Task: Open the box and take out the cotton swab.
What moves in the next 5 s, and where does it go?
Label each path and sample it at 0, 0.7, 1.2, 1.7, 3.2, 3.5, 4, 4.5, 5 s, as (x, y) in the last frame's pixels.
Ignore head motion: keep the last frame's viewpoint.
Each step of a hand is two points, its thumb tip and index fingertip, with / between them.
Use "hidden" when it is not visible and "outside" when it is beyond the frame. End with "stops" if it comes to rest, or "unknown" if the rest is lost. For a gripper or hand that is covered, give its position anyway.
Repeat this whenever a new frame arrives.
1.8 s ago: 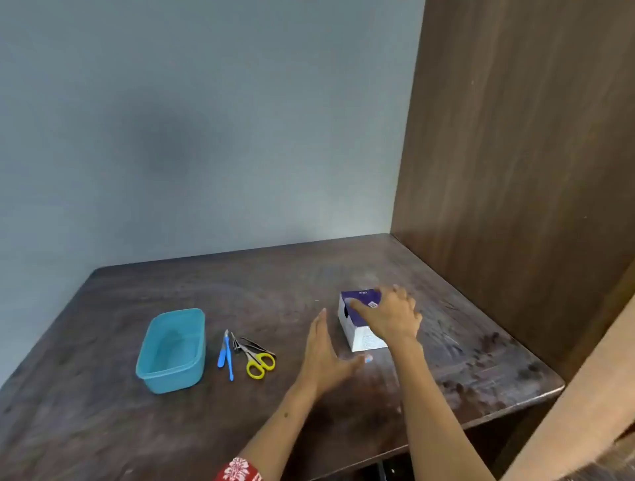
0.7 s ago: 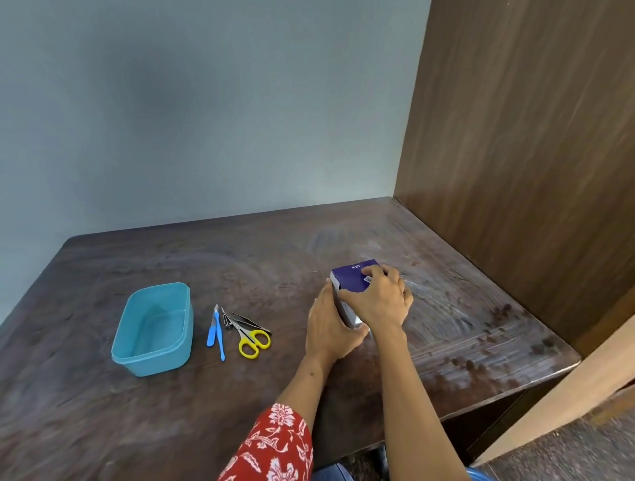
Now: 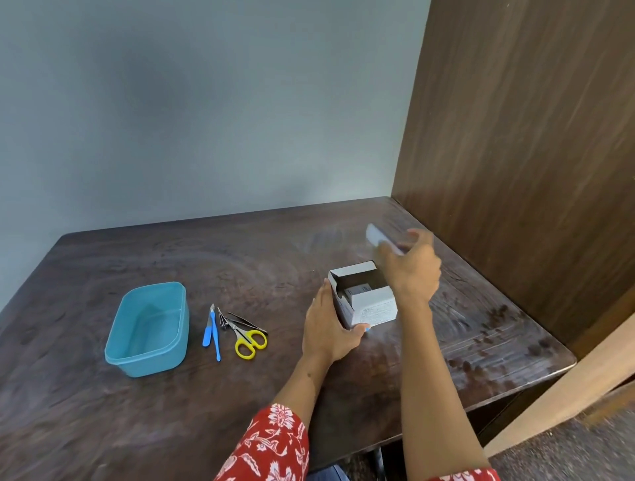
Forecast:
white cotton swab pad: hidden hidden hidden hidden (451, 249) (418, 234) (344, 273) (344, 281) (316, 268)
left hand: (366, 326)/(334, 280) (370, 325)/(332, 265) (368, 326)/(330, 268) (367, 325)/(330, 268) (371, 327)/(325, 272) (368, 326)/(328, 277) (367, 326)/(338, 281) (365, 320)/(343, 283) (332, 343)/(296, 289)
right hand: (386, 240)/(408, 233) (424, 298)/(424, 299) (372, 261)/(371, 266) (353, 288)/(356, 286) (447, 252)/(443, 253) (412, 235)/(417, 234) (347, 277)/(343, 274) (345, 285)/(342, 282) (315, 273)/(316, 272)

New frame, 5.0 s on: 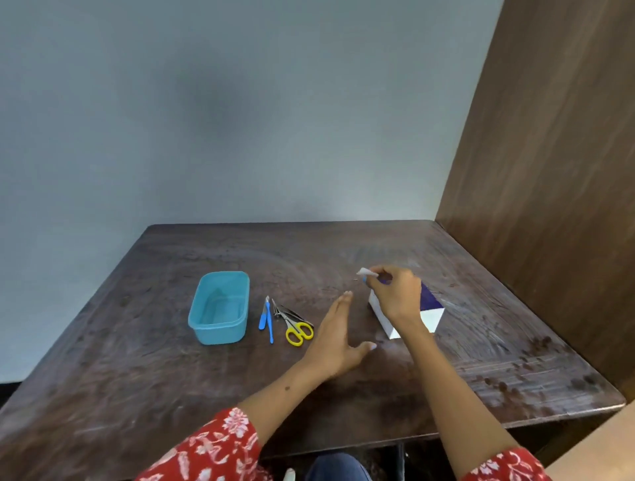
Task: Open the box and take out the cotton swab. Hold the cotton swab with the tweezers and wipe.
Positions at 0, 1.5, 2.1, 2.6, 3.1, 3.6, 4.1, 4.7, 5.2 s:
white cotton swab pad: (366, 273) (308, 283) (295, 289) (294, 292) (287, 293) (293, 292) (296, 288) stops
metal tweezers: (298, 316) (301, 285) (288, 290) (289, 290) (288, 286) (296, 286) (299, 288) stops
left hand: (376, 341)/(346, 289) (294, 306)/(293, 286) (286, 308)/(287, 288) (286, 306)/(286, 287) (281, 304)/(286, 282) (289, 309)/(292, 292) (293, 310)/(295, 302) (287, 309)/(293, 301) (294, 312)/(297, 302)
right hand: (365, 278)/(365, 276) (305, 292)/(306, 287) (293, 300)/(291, 294) (295, 298)/(298, 286) (288, 298)/(290, 291) (291, 296)/(301, 288) (297, 292)/(299, 287) (291, 295)/(292, 296) (296, 292)/(297, 294)

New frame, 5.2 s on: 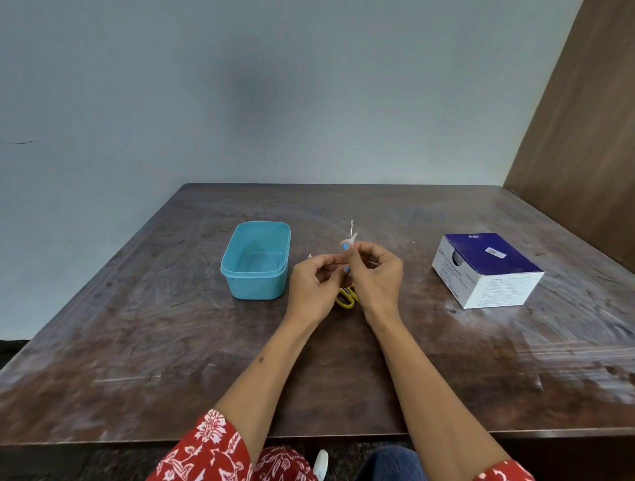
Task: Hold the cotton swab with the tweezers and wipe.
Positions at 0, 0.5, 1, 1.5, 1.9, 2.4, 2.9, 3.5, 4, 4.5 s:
white cotton swab pad: (348, 242) (351, 239) (355, 238) (340, 247) (345, 244) (346, 245) (335, 260) stops
metal tweezers: (350, 239) (353, 235) (357, 232) (344, 234) (349, 234) (348, 231) (329, 240) (331, 243) stops
left hand: (342, 269)/(346, 258) (341, 267)/(347, 260) (346, 269)/(352, 265) (333, 263)/(342, 258) (338, 265)/(344, 258) (334, 255)/(336, 240) (330, 246)/(335, 237) (333, 249)/(340, 237) stops
right hand: (346, 243)/(347, 247) (348, 244)/(349, 248) (350, 240)/(352, 246) (338, 250)/(337, 253) (344, 248)/(344, 248) (341, 249)/(341, 245) (332, 264)/(330, 258) (332, 265)/(332, 259) stops

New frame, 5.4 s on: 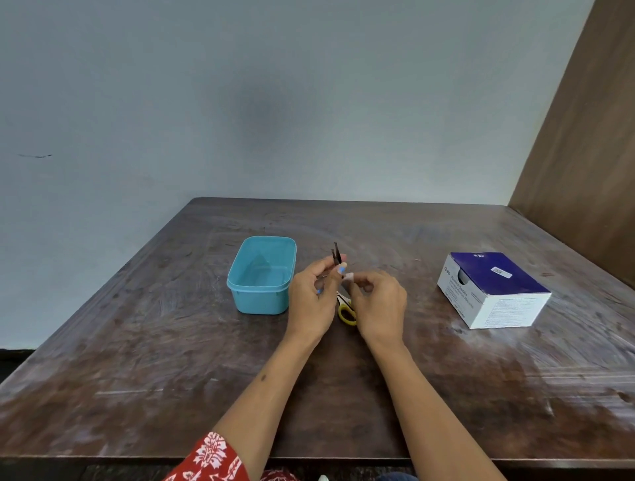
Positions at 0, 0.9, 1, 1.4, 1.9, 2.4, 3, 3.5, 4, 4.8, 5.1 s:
white cotton swab pad: (348, 278) (350, 263) (351, 261) (355, 271) (358, 265) (343, 264) (347, 261) (349, 262) (354, 261) (361, 259) (360, 259)
metal tweezers: (338, 259) (345, 263) (346, 265) (347, 264) (351, 267) (347, 258) (351, 253) (352, 252) (359, 254) (357, 284) (357, 282)
left hand: (339, 265)/(342, 252) (345, 278)/(344, 265) (346, 279)/(343, 266) (344, 280)/(344, 266) (350, 283)/(347, 270) (340, 283)/(345, 269) (346, 287)/(347, 275) (344, 287)/(350, 275) (348, 290)/(353, 279) stops
right hand: (346, 278)/(347, 275) (353, 267)/(346, 260) (353, 261)/(346, 263) (360, 273)/(358, 260) (365, 263)/(386, 248) (345, 268)/(371, 250) (349, 264)/(349, 260) (350, 265)/(349, 262) (353, 265)/(351, 267) (356, 259)/(357, 263) (356, 259)/(356, 264)

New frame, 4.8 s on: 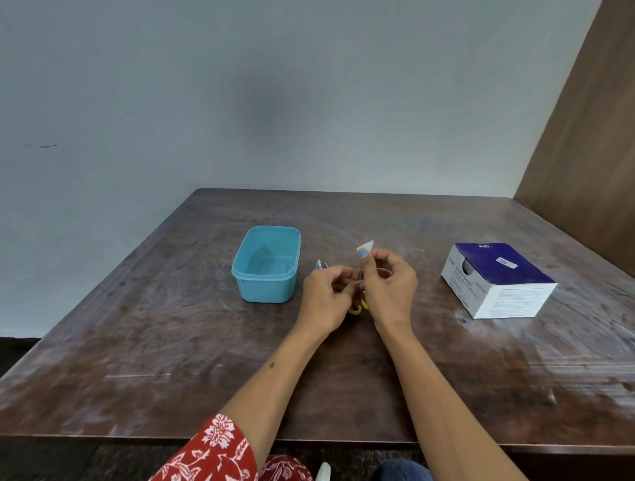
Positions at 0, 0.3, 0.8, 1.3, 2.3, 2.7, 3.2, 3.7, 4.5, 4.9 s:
white cotton swab pad: (365, 248) (365, 248) (364, 249) (361, 251) (374, 245) (366, 247) (369, 245) (363, 247) (351, 256) (351, 255)
metal tweezers: (361, 274) (361, 271) (370, 241) (368, 239) (360, 268) (361, 264) (363, 268) (366, 241) (358, 240) (357, 241)
left hand: (355, 283)/(361, 273) (354, 282)/(359, 272) (351, 279)/(358, 269) (349, 279)/(355, 268) (351, 280)/(356, 268) (351, 280)/(357, 271) (356, 284)/(363, 276) (355, 283)/(361, 274) (347, 272)/(355, 266) (347, 272)/(356, 269)
right hand: (360, 248)/(361, 253) (360, 248)/(360, 253) (358, 250)/(360, 253) (356, 254)/(358, 257) (371, 248)/(368, 249) (361, 249)/(361, 251) (364, 246)/(363, 254) (361, 251)/(358, 257) (349, 258)/(346, 261) (347, 258)/(346, 257)

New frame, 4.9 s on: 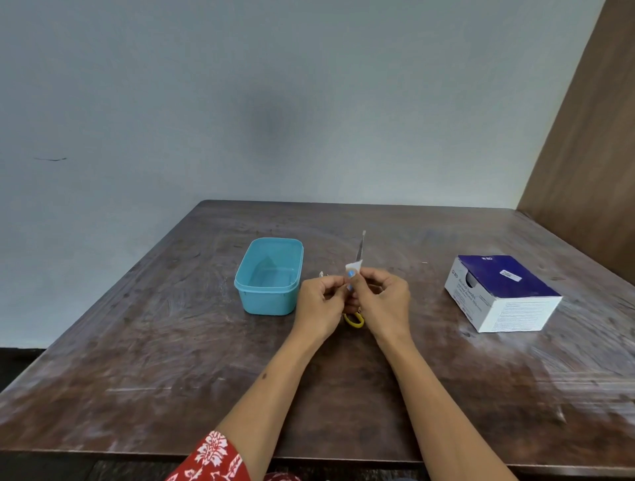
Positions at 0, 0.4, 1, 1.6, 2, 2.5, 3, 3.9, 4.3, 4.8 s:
white cotton swab pad: (354, 268) (358, 264) (356, 264) (357, 267) hidden hidden hidden (357, 262) (353, 267) (389, 257)
metal tweezers: (360, 253) (364, 251) (361, 251) (362, 254) (344, 262) (342, 262) (341, 262) (341, 265) (355, 264) (363, 273)
left hand: (350, 284)/(359, 281) (352, 286)/(362, 282) (350, 284)/(361, 281) (348, 284)/(354, 275) (344, 266)/(346, 257) (341, 264)/(345, 253) (342, 264)/(345, 255) (343, 268)/(343, 257) (348, 280)/(356, 262) (365, 281)/(364, 268)
right hand: (350, 270)/(349, 269) (352, 268)/(353, 264) (354, 270)/(356, 257) (357, 269)/(355, 262) (347, 279)/(343, 271) (346, 281)/(344, 277) (348, 281)/(343, 275) (361, 264)/(360, 254) (356, 270)/(353, 258) (390, 254)/(386, 252)

